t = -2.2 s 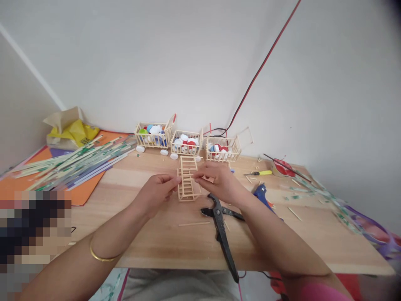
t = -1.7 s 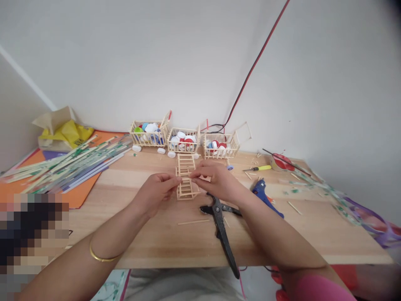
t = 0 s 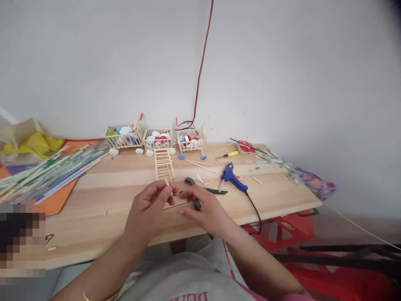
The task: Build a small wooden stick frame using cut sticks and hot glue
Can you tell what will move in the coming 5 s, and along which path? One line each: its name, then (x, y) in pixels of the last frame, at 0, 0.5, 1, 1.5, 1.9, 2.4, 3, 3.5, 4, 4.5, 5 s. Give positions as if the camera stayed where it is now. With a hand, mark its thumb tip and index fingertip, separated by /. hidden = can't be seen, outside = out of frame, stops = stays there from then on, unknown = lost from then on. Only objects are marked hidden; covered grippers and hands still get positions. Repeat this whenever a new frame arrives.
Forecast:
short wooden stick: (168, 185) (179, 202) (185, 200) (194, 208) hidden hidden hidden (197, 205) (184, 197) (176, 190) (168, 167)
black cutting pliers: (197, 196) (199, 205) (215, 203) (206, 221) (205, 220) (206, 221) (206, 214) (214, 211) (209, 194) (196, 195) (196, 195)
left hand: (172, 189)/(175, 192) (182, 205)/(183, 208) (187, 204)/(188, 209) (194, 213)/(198, 216) (192, 216)/(195, 226) (192, 216)/(190, 231) (196, 208)/(196, 219) (197, 207)/(201, 214) (180, 203)/(187, 197) (170, 192)/(172, 183) (149, 165)/(149, 166)
right hand: (180, 210)/(181, 199) (201, 219)/(205, 189) (221, 226)/(213, 194) (222, 250)/(205, 207) (209, 250)/(204, 212) (209, 241)/(207, 224) (212, 229)/(214, 227) (217, 235)/(211, 212) (208, 207)/(214, 187) (191, 194)/(188, 182) (176, 167)/(173, 169)

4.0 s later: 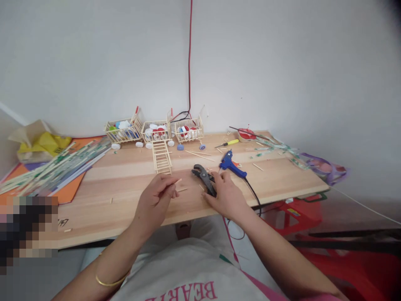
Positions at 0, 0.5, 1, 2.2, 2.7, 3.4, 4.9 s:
short wooden stick: (178, 181) (170, 176) (163, 155) (162, 159) (161, 158) (161, 158) (177, 186)
black cutting pliers: (206, 181) (191, 180) (191, 180) (191, 180) (191, 180) (191, 180) (198, 177)
left hand: (174, 187)/(181, 182) (164, 178)/(167, 170) (144, 154)/(146, 156) (158, 156)/(157, 166) (157, 156)/(155, 167) (156, 156)/(156, 165) (179, 188)/(180, 192)
right hand: (205, 192)/(212, 173) (185, 179)/(182, 168) (171, 155)/(168, 157) (166, 153)/(172, 161) (165, 155)/(167, 160) (168, 149)/(169, 160) (203, 189)/(207, 170)

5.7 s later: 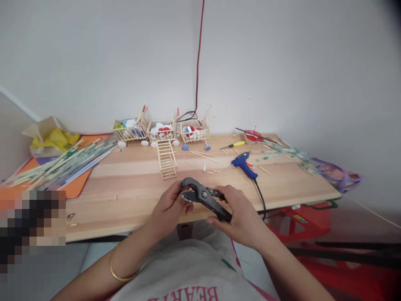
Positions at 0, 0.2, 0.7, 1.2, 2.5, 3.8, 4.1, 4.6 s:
left hand: (189, 190)/(192, 194) (189, 191)/(192, 195) (189, 193)/(191, 198) (190, 193)/(190, 200) (193, 193)/(195, 202) (189, 194)/(188, 195) stops
right hand: (210, 218)/(212, 192) (210, 220)/(212, 196) (207, 221)/(211, 196) (206, 220)/(210, 203) (210, 211)/(220, 209) (211, 218)/(214, 199) (210, 216)/(214, 197) (211, 215)/(219, 204)

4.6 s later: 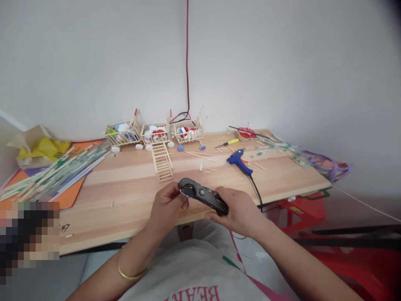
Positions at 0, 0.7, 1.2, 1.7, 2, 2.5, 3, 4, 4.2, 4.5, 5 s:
short wooden stick: hidden (190, 186) (187, 185) (183, 187) (167, 167) (158, 157) (159, 159) (161, 160) stops
black cutting pliers: (204, 195) (211, 174) (205, 176) (201, 184) stops
left hand: (189, 192)/(187, 196) (190, 188)/(193, 191) (188, 189)/(189, 187) (183, 189)/(184, 187) (159, 168)/(161, 167) (152, 156)/(152, 169) (157, 158)/(156, 168) stops
right hand: (209, 215)/(216, 202) (211, 189)/(219, 184) (200, 187)/(207, 169) (190, 189)/(182, 187) (175, 164)/(173, 167) (165, 157)/(163, 158) (164, 158)/(161, 159) (164, 158)/(171, 164) (163, 157)/(169, 164) (165, 158)/(168, 166) (231, 161)/(238, 157)

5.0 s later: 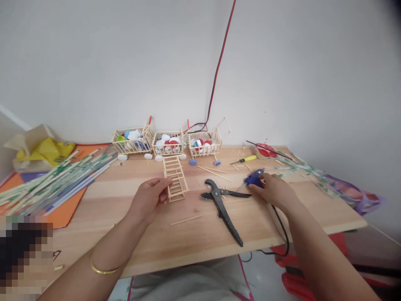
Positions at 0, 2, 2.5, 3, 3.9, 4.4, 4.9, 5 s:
ladder-like wooden stick frame: (175, 178) (173, 179) (171, 179) (167, 179) (175, 189) stops
short wooden stick: (177, 180) (176, 181) (175, 181) (173, 180) (163, 141) (174, 146) stops
blue hot glue gun: (255, 179) (216, 182) (198, 164) (206, 162) (233, 152) (219, 174) stops
left hand: (173, 179)/(171, 186) (173, 181)/(172, 184) (170, 180)/(170, 185) (170, 181)/(173, 184) (168, 144)/(169, 145) (173, 140)/(174, 143) stops
right hand: (251, 183)/(258, 179) (212, 188)/(220, 204) (182, 178)/(185, 172) unknown

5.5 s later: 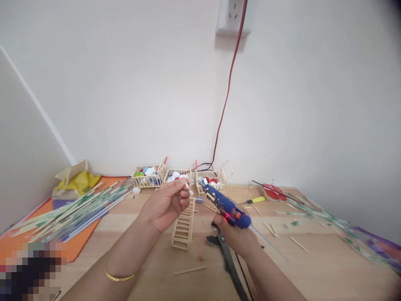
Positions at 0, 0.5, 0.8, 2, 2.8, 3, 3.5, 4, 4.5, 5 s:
ladder-like wooden stick frame: (183, 227) (183, 227) (183, 227) (183, 227) (183, 227) (183, 227) (178, 219) stops
short wooden stick: (187, 186) (194, 186) (194, 186) (203, 200) (222, 199) (198, 204) (181, 219) (180, 222) stops
blue hot glue gun: (226, 207) (230, 210) (230, 211) (277, 232) stops
left hand: (188, 182)/(186, 183) (195, 189)/(197, 189) (195, 190)/(200, 188) (203, 196)/(205, 202) (205, 219)/(208, 216) (173, 200)/(168, 210) (178, 221)/(174, 230) (180, 224)/(175, 231) stops
right hand: (213, 215)/(221, 220) (221, 219)/(226, 227) (218, 219)/(226, 225) (267, 221)/(265, 219) (227, 203)/(221, 201) (204, 205)/(202, 207) (187, 218)/(186, 221) (187, 222)/(185, 225) (186, 222)/(185, 227) (184, 220)/(185, 226)

